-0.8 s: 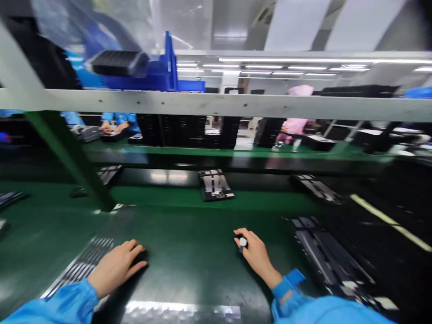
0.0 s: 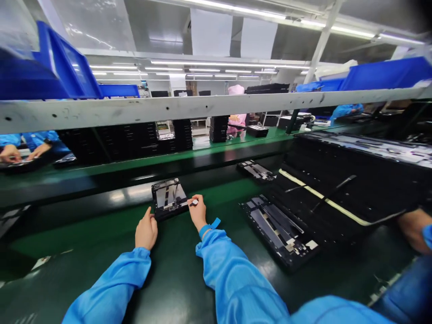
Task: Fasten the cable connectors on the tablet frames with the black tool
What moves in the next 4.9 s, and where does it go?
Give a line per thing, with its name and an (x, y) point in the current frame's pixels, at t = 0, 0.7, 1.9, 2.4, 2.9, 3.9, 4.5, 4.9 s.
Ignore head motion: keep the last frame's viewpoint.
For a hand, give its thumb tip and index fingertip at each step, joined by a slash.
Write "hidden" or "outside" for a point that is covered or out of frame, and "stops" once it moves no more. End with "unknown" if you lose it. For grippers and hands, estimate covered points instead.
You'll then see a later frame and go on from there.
black pointed tool with white band: (194, 202) (238, 278) hidden hidden outside (209, 314) (212, 316) outside
open tablet frame with ribbon cables: (170, 198) (182, 269) stops
left hand: (152, 219)/(151, 207) outside/(170, 285) outside/(183, 323) unknown
right hand: (191, 202)/(191, 197) (227, 298)/(223, 275) unknown

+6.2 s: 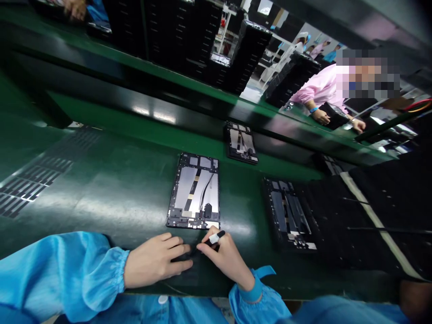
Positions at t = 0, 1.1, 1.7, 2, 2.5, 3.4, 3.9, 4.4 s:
black pointed tool with white band: (212, 240) (197, 202) (196, 202) (197, 202) (197, 202) (213, 213) (211, 214) (216, 211)
left hand: (186, 267)/(194, 261) (163, 226)/(171, 226) (163, 226)/(171, 226) (159, 225)/(173, 224) (158, 226)/(175, 225) (160, 226)/(176, 225) (160, 227)/(177, 223) (161, 230)/(181, 223)
right hand: (197, 243)/(201, 248) (178, 205)/(189, 207) (178, 205)/(187, 209) (178, 205)/(187, 209) (178, 205)/(187, 209) (199, 212)/(203, 218) (197, 212)/(200, 219) (206, 205)/(209, 213)

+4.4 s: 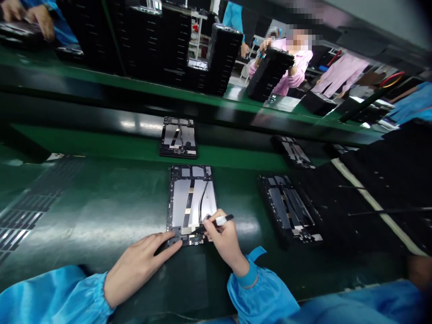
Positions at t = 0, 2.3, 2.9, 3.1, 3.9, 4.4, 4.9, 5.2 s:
black pointed tool with white band: (216, 223) (225, 205) (236, 228) (241, 233) (202, 244) (201, 245) (200, 246) (197, 252)
open tablet frame with ribbon cables: (179, 137) (186, 209) (196, 210) (197, 211) (197, 207) stops
left hand: (161, 255)/(182, 242) (167, 204)/(165, 193) (165, 241)/(169, 223) (170, 248)/(174, 229) (181, 244)/(184, 240) (182, 246)/(185, 242) (178, 247)/(178, 253) (163, 258)/(179, 248)
right hand: (205, 218)/(209, 226) (216, 197)/(215, 189) (219, 244)/(221, 215) (224, 239)/(224, 218) (191, 243)/(184, 234) (190, 245)/(182, 234) (190, 245)/(182, 233) (192, 245)/(178, 236)

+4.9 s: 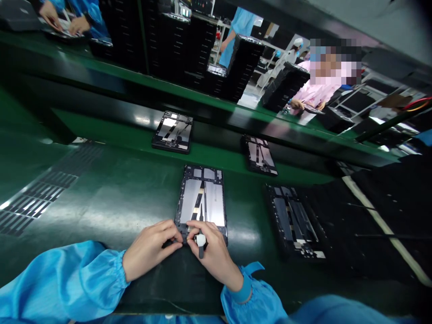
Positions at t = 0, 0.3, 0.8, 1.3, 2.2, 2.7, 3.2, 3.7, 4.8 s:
black pointed tool with white band: (201, 241) (198, 246) (202, 244) (210, 250) (207, 256) (220, 258) (216, 257) (221, 223) (202, 215)
left hand: (180, 238)/(178, 244) (165, 246)/(181, 239) (164, 244)/(183, 240) (167, 246)/(181, 239) (166, 246)/(179, 241) (187, 289)/(197, 285) (185, 287)/(195, 285) (175, 264)/(185, 264) (167, 244)/(177, 241)
right hand: (191, 239)/(185, 226) (193, 239)/(182, 227) (196, 236)/(187, 222) (198, 247)/(192, 244) (195, 252)/(187, 250) (205, 262)/(207, 265) (200, 261)/(205, 265) (204, 228)/(212, 230) (183, 220)/(192, 224)

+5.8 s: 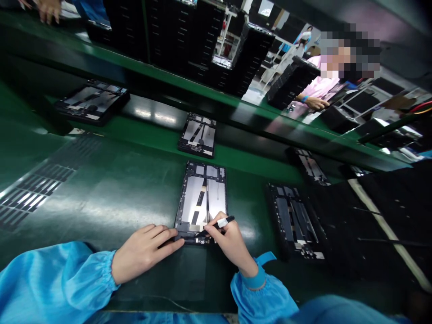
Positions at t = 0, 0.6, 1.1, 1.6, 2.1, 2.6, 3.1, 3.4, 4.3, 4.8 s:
black pointed tool with white band: (219, 224) (219, 223) (221, 222) (253, 221) (233, 208) (236, 205) (244, 225) (231, 244) (202, 238) (200, 239)
open tablet frame with ribbon cables: (202, 202) (202, 202) (202, 202) (222, 183) (221, 132) stops
open tablet frame with ribbon cables: (198, 135) (198, 135) (198, 135) (198, 135) (172, 125) (162, 128) (197, 208) (198, 213) (203, 204) (203, 204)
left hand: (167, 241)/(182, 239) (163, 241)/(184, 237) (168, 242)/(190, 237) (199, 212)/(209, 203) (182, 129)/(177, 123) (148, 118)/(143, 122) (170, 199)/(173, 191) (162, 237)/(174, 214) (179, 237)/(183, 241) (179, 239)/(179, 243)
right hand: (205, 224)/(209, 230) (204, 222)/(208, 228) (206, 221)/(211, 227) (246, 211)/(239, 210) (226, 199)/(222, 199) (226, 196)/(224, 196) (238, 214)/(231, 205) (214, 250)/(219, 224) (188, 239)/(184, 229) (188, 242)/(183, 232)

